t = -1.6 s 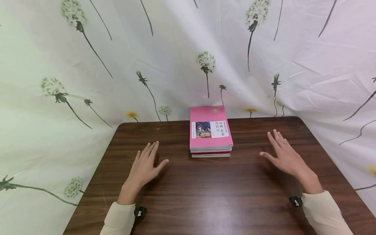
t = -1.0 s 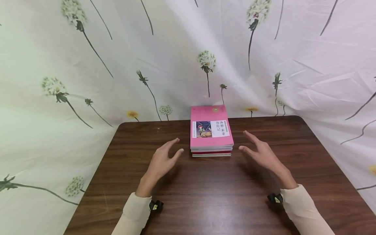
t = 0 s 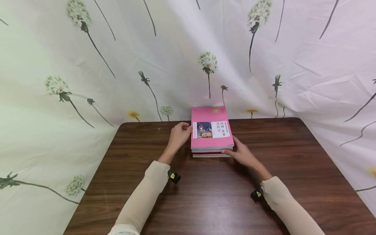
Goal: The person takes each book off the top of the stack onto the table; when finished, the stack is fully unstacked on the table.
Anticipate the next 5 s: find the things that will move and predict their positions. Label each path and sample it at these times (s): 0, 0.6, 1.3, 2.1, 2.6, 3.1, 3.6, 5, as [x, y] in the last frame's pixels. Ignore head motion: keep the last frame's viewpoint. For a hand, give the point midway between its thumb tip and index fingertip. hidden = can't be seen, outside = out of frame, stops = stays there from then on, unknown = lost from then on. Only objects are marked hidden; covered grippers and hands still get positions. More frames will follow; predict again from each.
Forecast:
pink book: [211, 127] [211, 127] [212, 127] [204, 124] [200, 120] [187, 115] [169, 114] [133, 126]
left hand: [183, 126] [188, 127] [190, 126] [185, 119] [178, 116] [165, 112] [149, 113] [113, 125]

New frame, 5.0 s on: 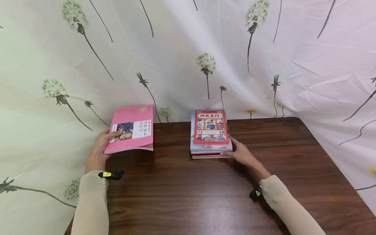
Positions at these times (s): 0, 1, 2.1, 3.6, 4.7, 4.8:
pink book: [132, 128] [130, 141] stops
left hand: [112, 127] [109, 137] [122, 145] [145, 129] [186, 130] [187, 130]

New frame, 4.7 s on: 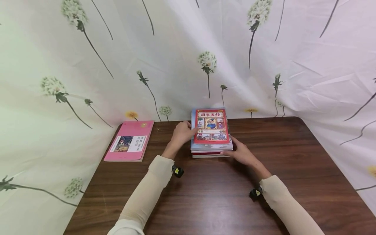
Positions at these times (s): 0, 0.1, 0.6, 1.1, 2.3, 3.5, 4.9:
red illustrated book: [211, 126] [211, 126] [209, 126] [206, 127] [201, 127] [187, 120] [165, 120]
left hand: [187, 129] [188, 129] [188, 131] [186, 132] [184, 123] [168, 117] [147, 119]

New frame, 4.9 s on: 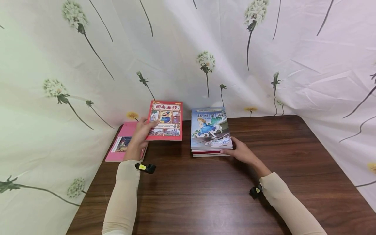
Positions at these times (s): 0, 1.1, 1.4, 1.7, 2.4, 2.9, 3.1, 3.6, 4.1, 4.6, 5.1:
red illustrated book: [165, 120] [166, 130] [168, 134] [168, 135] stops
left hand: [148, 119] [149, 128] [152, 132] [152, 133] [164, 139] [164, 138] [164, 137] [176, 137] [189, 142] [189, 142] unknown

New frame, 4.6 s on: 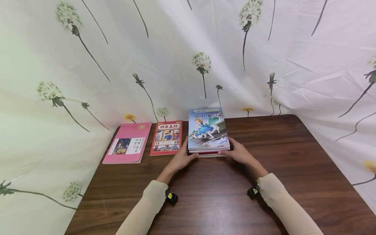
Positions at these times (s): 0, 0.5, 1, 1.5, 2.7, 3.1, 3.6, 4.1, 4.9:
blue fairy tale book: [208, 129] [208, 129] [208, 127] [208, 128] [218, 130] [224, 131] [231, 130] [245, 129] [264, 129]
right hand: [215, 144] [217, 141] [217, 134] [216, 132] [225, 136] [229, 134] [236, 133] [253, 133] [272, 133]

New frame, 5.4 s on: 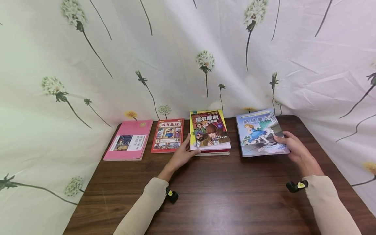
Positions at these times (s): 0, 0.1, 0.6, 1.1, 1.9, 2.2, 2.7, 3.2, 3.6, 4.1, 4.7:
blue fairy tale book: [261, 133] [260, 132] [255, 133] stops
right hand: [266, 134] [264, 134] [258, 134] [260, 137] [259, 139] [255, 135] [231, 127] [222, 125] [218, 129] [213, 132] [217, 130]

